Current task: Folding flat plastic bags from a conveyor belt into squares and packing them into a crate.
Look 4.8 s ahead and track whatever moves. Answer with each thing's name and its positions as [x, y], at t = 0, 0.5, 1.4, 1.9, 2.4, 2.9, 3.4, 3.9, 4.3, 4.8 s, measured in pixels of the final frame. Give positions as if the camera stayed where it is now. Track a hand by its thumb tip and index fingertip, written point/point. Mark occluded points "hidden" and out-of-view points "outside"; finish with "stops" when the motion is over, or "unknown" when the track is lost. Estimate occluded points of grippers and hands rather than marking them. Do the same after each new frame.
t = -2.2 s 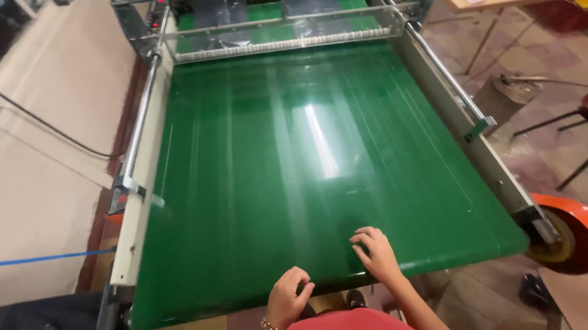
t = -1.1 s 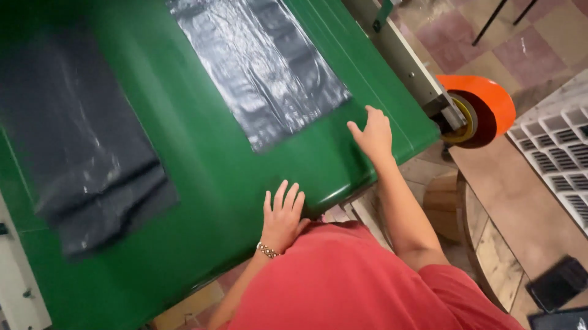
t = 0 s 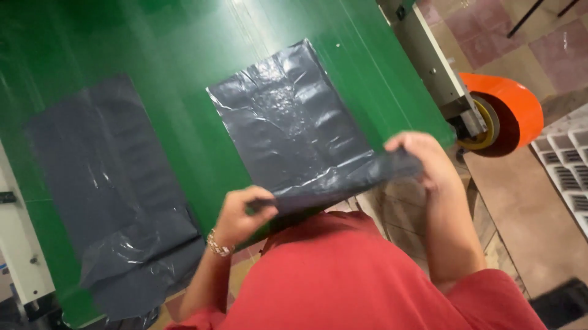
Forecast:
dark gray plastic bag: [294, 138] [288, 113] [286, 124] [288, 136] [289, 138] [297, 147] [318, 138] [312, 143] stops
dark gray plastic bag: [110, 192] [110, 192] [110, 192] [110, 192] [110, 192] [110, 192] [110, 192] [110, 192] [132, 213] [106, 243]
left hand: [277, 211]/[274, 201] [225, 93]/[211, 89] [207, 119]/[249, 113] [237, 153]/[216, 145] [292, 171]/[263, 139] [298, 194]/[288, 190] [295, 131]/[287, 133] [204, 169]/[201, 162] [137, 244]/[126, 225] [136, 291]/[136, 291]
right hand: [402, 138]/[388, 143] [321, 35]/[317, 57] [309, 86]/[312, 77] [339, 144]/[336, 131] [301, 141]/[305, 105] [295, 194]/[283, 183] [336, 147]/[328, 143] [349, 158]/[348, 150] [214, 228]/[205, 221] [177, 244]/[154, 222]

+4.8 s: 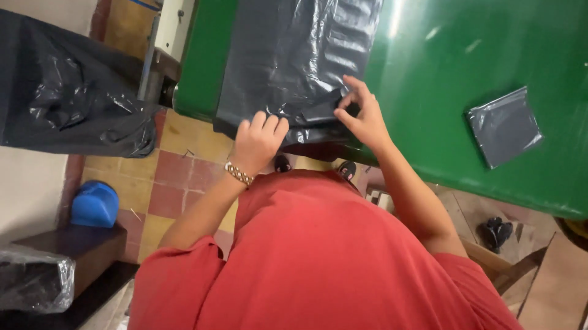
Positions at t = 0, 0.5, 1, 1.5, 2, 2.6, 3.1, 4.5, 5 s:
dark gray plastic bag: [299, 60] [298, 57] [297, 59] [298, 60] [302, 48] outside outside outside outside
left hand: [282, 124]/[280, 124] [287, 134]/[287, 115] [287, 108]/[279, 113] [301, 141]/[297, 124] [302, 167]/[314, 124] outside outside outside [263, 23]/outside
right hand: [337, 114]/[344, 78] [333, 145]/[355, 115] [348, 122]/[347, 121] [331, 170]/[338, 137] [334, 148]/[322, 132] [367, 7]/outside outside outside [350, 5]/outside

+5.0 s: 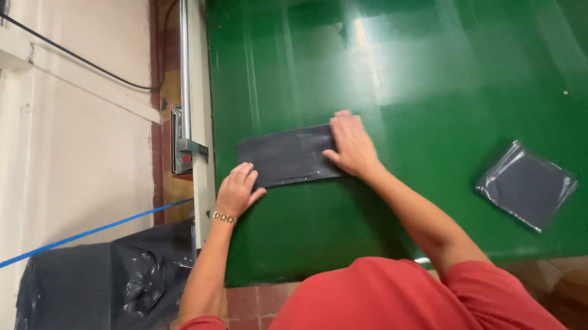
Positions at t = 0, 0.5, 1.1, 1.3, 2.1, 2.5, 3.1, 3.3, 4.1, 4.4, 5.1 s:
dark gray plastic bag: [294, 156] [310, 210] [322, 182] [325, 186] [527, 169] [511, 168] [578, 200] outside outside outside outside
left hand: [266, 189]/[256, 171] [303, 218]/[304, 227] [306, 175]/[290, 176] [308, 178]/[299, 175] [508, 151]/[489, 147] [494, 153]/[478, 146] [563, 181]/[566, 169] outside outside outside outside
right hand: [323, 152]/[332, 117] [316, 246]/[306, 243] [335, 194]/[333, 183] [334, 202]/[335, 193] [553, 185]/[561, 182] [542, 187]/[556, 184] outside outside outside outside outside

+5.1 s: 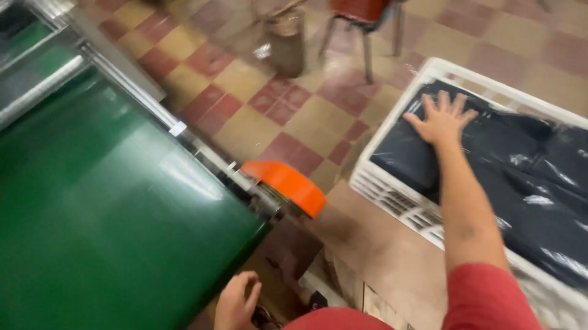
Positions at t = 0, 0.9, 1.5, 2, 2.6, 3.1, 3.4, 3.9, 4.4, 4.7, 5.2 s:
dark gray plastic bag: hidden outside [67, 290] [60, 275] [122, 214] [104, 216] [103, 218] [105, 239] [95, 241] stops
left hand: [258, 284]/[256, 276] outside/[177, 317] outside outside/[129, 326] [63, 228]/[67, 232] [101, 223]/[96, 220] [92, 221]/[100, 218] [68, 273]/[76, 265] [79, 285]/[71, 273] [90, 299]/[89, 291] [118, 246]/[106, 231]
right hand: [405, 114]/[425, 96] [194, 307]/[185, 278] outside/[156, 314] [219, 274]/[203, 265] [127, 165]/[129, 158] [134, 176]/[137, 162] [121, 172]/[117, 165] [162, 209]/[145, 198] [149, 209]/[137, 202] [169, 215]/[160, 217] [95, 252]/[91, 229]

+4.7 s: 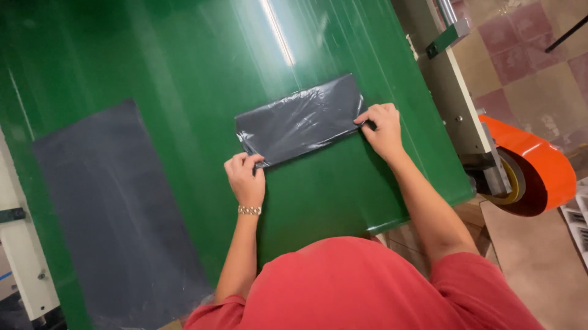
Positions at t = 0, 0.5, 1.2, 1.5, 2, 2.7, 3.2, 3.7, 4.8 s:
dark gray plastic bag: [300, 121] [303, 124] [307, 129] [317, 166] [331, 143] [317, 154] stops
dark gray plastic bag: [118, 220] [118, 220] [118, 220] [118, 220] [118, 220] [118, 220] [138, 217] [141, 161] [138, 173]
left hand: [255, 167]/[261, 161] [308, 133]/[298, 109] [288, 168]/[292, 153] [297, 150]/[306, 171] [305, 137]/[294, 139] [240, 292]/[197, 276] outside/[115, 314] [26, 181]/[27, 189] outside/[60, 179]
right hand: [362, 124]/[358, 123] [285, 128]/[288, 98] [299, 178]/[289, 160] [328, 196]/[322, 187] [348, 154]/[346, 152] [248, 285]/[214, 286] [183, 316]/[182, 298] [109, 154]/[106, 151] [123, 150]/[111, 148]

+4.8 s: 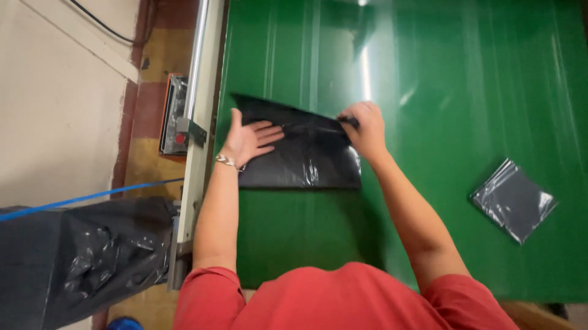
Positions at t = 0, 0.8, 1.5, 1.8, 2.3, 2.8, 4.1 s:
dark gray plastic bag: [299, 147] [298, 156] [319, 183] [320, 180] [403, 198] [479, 177] [540, 255]
left hand: [234, 106]/[272, 124] [260, 183]/[255, 185] [295, 164]/[294, 179] [309, 174]/[298, 164] [414, 203]/[403, 198] [498, 170]/[484, 163] outside
right hand: [342, 123]/[342, 117] [322, 190]/[314, 172] [332, 200]/[325, 206] [338, 194]/[336, 197] [430, 224]/[453, 206] [521, 204]/[556, 192] outside

